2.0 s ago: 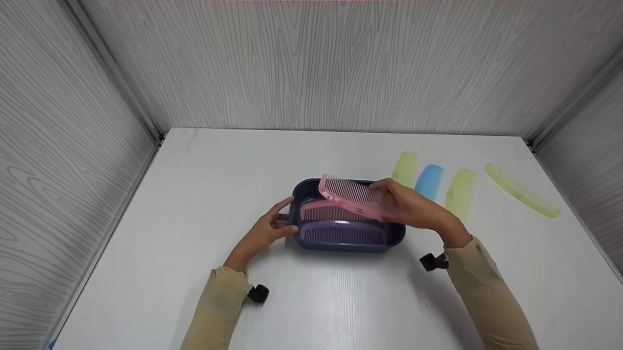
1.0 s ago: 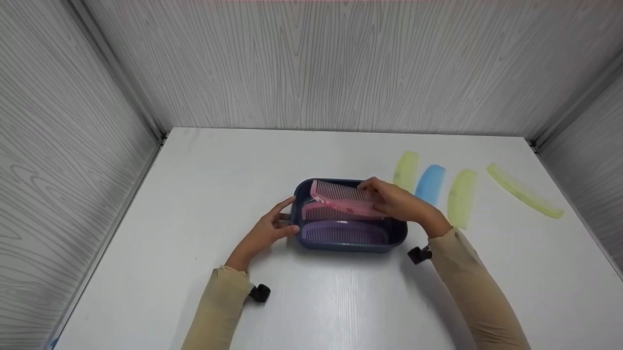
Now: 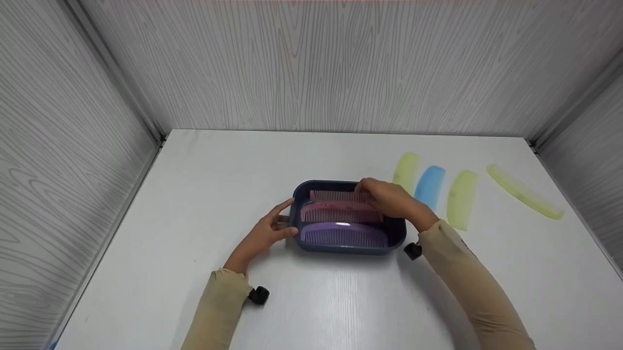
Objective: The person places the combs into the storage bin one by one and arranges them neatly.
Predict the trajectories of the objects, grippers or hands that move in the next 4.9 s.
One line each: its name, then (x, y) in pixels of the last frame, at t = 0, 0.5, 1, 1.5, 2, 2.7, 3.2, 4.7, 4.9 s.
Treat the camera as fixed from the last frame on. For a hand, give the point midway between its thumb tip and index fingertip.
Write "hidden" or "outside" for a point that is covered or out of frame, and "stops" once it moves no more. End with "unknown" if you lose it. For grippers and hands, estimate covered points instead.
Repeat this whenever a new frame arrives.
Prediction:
right hand: (357, 191) (356, 190) (355, 198) (355, 204) (354, 206) (352, 212) (349, 209) (348, 200) (354, 195)

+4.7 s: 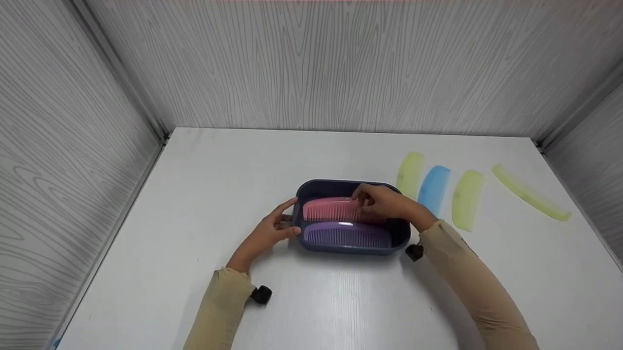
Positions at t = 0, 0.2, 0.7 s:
right hand: (352, 199) (358, 194) (390, 173)

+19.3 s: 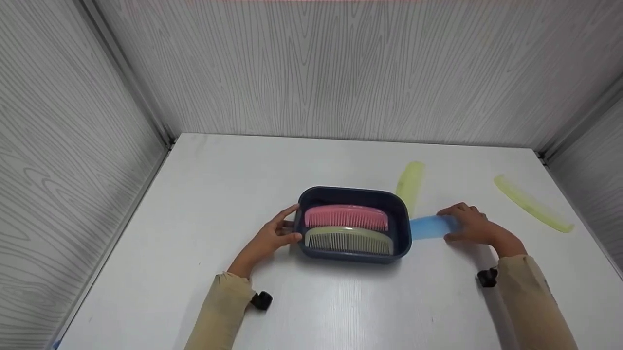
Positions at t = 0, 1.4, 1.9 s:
blue comb: (441, 226) (447, 209) (422, 201)
right hand: (437, 222) (453, 209) (429, 202)

